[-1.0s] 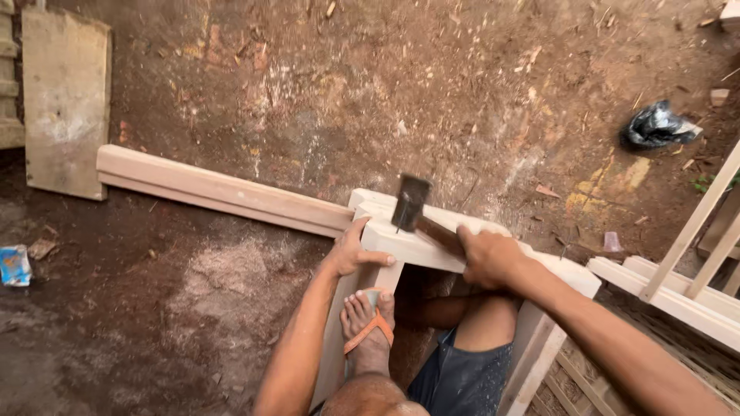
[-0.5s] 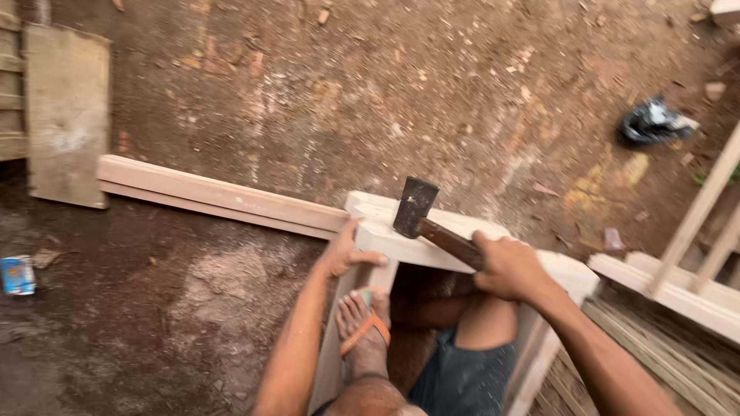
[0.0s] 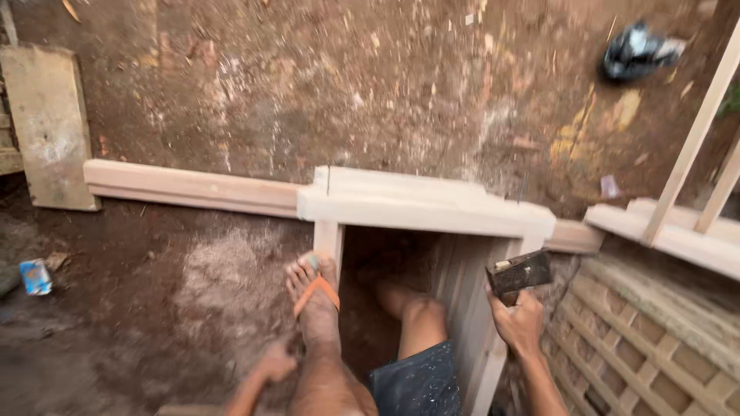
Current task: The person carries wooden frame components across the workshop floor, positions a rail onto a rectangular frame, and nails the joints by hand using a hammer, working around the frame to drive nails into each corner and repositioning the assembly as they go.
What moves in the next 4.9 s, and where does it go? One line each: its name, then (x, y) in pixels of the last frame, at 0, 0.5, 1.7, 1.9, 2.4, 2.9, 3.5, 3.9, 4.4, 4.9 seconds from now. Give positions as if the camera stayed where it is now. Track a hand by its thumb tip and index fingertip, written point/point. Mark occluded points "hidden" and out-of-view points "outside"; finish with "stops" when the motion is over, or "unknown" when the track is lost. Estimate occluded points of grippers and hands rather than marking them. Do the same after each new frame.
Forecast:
hatchet-style hammer with wooden handle: (516, 280) (522, 304) (531, 284) (530, 284) (532, 279) (477, 241) (400, 99) (371, 137) (388, 192) (343, 183)
rectangular pale wooden frame: (425, 214) (425, 214) (431, 171) (432, 169) (433, 170) (436, 178) (440, 189) (439, 192) (442, 183) (443, 175)
left hand: (296, 326)/(288, 307) (322, 253)/(294, 241) (293, 218)/(289, 203) (322, 168)/(286, 150) (292, 126)/(322, 139) (302, 118)/(331, 131) (300, 142)/(324, 154) (299, 137)/(321, 147) (317, 127)/(340, 147) (312, 115)/(336, 139)
right hand: (485, 285)/(499, 282) (495, 303)/(507, 304) (489, 275)/(512, 281) (488, 272)/(512, 280) (493, 271)/(513, 278) (445, 245)/(461, 249) (416, 144)/(429, 120) (410, 165)/(413, 145) (367, 204)/(381, 192) (338, 195)/(358, 192)

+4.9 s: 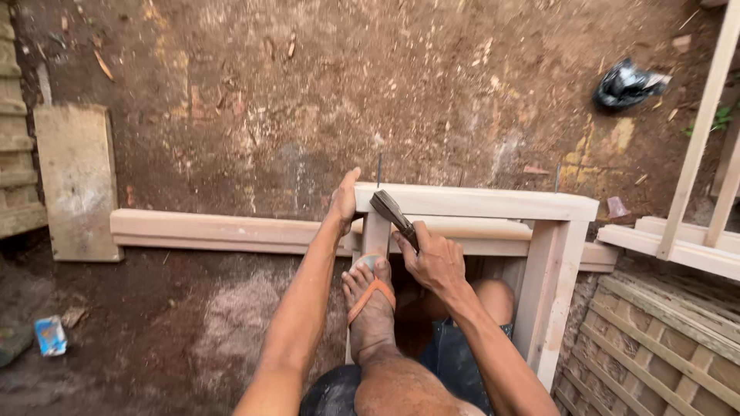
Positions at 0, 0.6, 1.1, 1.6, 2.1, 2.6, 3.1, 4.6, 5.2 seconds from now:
hatchet-style hammer with wooden handle: (398, 220) (397, 217) (394, 218) (395, 220) (444, 193) (464, 205) (510, 300) outside outside
rectangular pale wooden frame: (476, 206) (474, 202) (472, 204) (471, 206) (469, 203) (466, 199) (471, 193) (513, 407) outside
left hand: (359, 158)/(380, 178) (361, 156)/(376, 171) (360, 160)/(375, 172) (360, 162)/(377, 181) (362, 176)/(373, 181) (360, 171)/(374, 179) (360, 168)/(375, 175) (480, 217)/(455, 205) (512, 355)/(528, 327)
right hand: (393, 232)/(412, 228) (392, 233)/(410, 229) (392, 236)/(409, 228) (394, 234)/(410, 229) (432, 213)/(448, 219) (453, 214)/(465, 220) (468, 293)/(468, 300) outside outside

